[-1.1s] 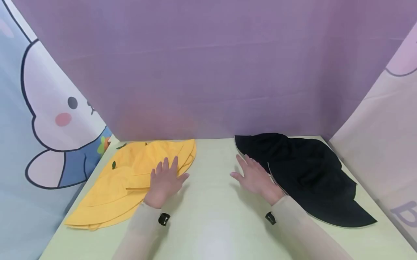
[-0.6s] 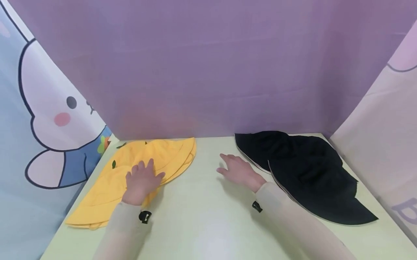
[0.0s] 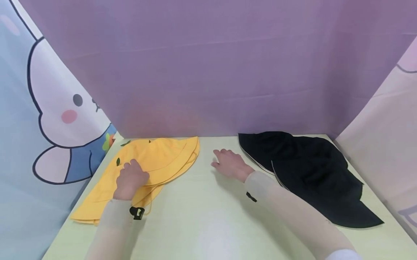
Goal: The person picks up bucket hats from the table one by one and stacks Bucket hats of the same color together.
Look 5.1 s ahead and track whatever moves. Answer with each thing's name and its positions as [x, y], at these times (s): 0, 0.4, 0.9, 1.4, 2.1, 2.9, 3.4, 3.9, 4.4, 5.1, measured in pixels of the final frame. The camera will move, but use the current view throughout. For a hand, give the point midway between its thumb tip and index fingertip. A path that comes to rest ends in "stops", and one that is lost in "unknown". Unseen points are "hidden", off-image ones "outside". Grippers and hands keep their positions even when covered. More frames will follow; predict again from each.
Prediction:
yellow bucket hat: [163, 158] [163, 159] [169, 158] [177, 160] [186, 162] [208, 164] [221, 173] [226, 184] stops
left hand: [137, 172] [139, 171] [142, 168] [145, 168] [149, 163] [172, 163] [184, 169] [189, 183] [190, 188] [182, 178]
right hand: [212, 158] [208, 156] [206, 151] [208, 150] [216, 156] [242, 160] [254, 170] [263, 183] stops

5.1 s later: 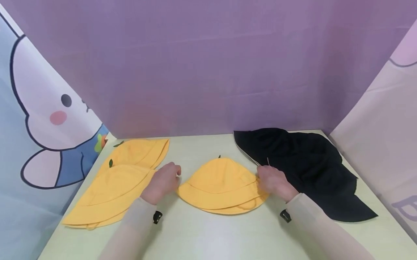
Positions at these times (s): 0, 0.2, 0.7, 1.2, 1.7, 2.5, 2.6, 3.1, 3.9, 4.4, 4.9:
yellow bucket hat with leaf: [114, 194] [114, 194] [113, 193] [117, 189] [138, 183] [153, 183] [153, 183] [156, 186] stops
left hand: [177, 178] [170, 173] [160, 171] [159, 168] [179, 171] [194, 182] [192, 181] [161, 173] [119, 181] [116, 183] [117, 179]
right hand: [259, 183] [259, 182] [259, 181] [260, 181] [260, 181] [259, 181] [259, 180] [228, 178] [194, 181] [192, 182] [197, 179]

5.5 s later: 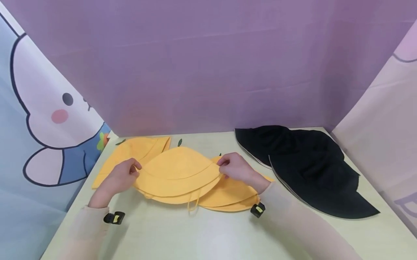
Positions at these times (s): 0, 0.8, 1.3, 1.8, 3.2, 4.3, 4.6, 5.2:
yellow bucket hat with leaf: [179, 174] [208, 176] [224, 178] [227, 181] [224, 182] stops
yellow bucket hat with sprout: [131, 154] [131, 154] [131, 154] [131, 154] [131, 154] [130, 159] [132, 158] [151, 157]
left hand: [138, 171] [168, 172] [182, 175] [188, 182] [187, 181] [157, 158] [160, 159] [171, 174]
right hand: [218, 169] [249, 170] [263, 172] [266, 178] [249, 180] stops

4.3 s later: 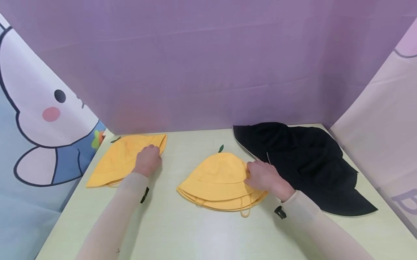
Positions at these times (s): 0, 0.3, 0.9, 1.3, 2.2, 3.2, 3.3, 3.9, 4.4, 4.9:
yellow bucket hat with sprout: [126, 158] [128, 158] [149, 157] [150, 157] [153, 158] [153, 162] [152, 163] [161, 159] [176, 157] [194, 159]
left hand: [155, 156] [157, 158] [168, 173] [167, 170] [111, 167] [112, 170] unknown
right hand: [249, 179] [249, 179] [248, 179] [247, 176] [198, 152] [191, 155] [190, 154] [201, 149] [217, 149] [238, 151]

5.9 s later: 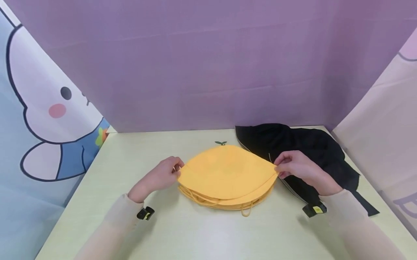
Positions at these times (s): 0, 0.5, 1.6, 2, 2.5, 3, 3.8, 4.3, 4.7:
yellow bucket hat with sprout: [227, 174] [228, 178] [226, 178] [226, 179] [208, 174] [181, 168] [143, 161] [128, 155] [127, 155]
left hand: [180, 170] [184, 179] [225, 185] [223, 186] [205, 180] [177, 173] [142, 166] [127, 161] [127, 161]
right hand: [273, 167] [273, 178] [243, 179] [242, 179] [249, 173] [268, 161] [274, 155] stops

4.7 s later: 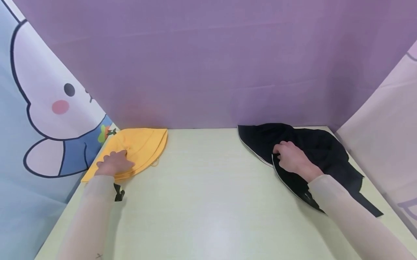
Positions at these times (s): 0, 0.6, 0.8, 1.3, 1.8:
black bucket hat: [323, 181] [316, 180] [310, 181] [297, 192] hidden
right hand: [276, 156] [276, 158] [268, 162] [247, 179] unknown

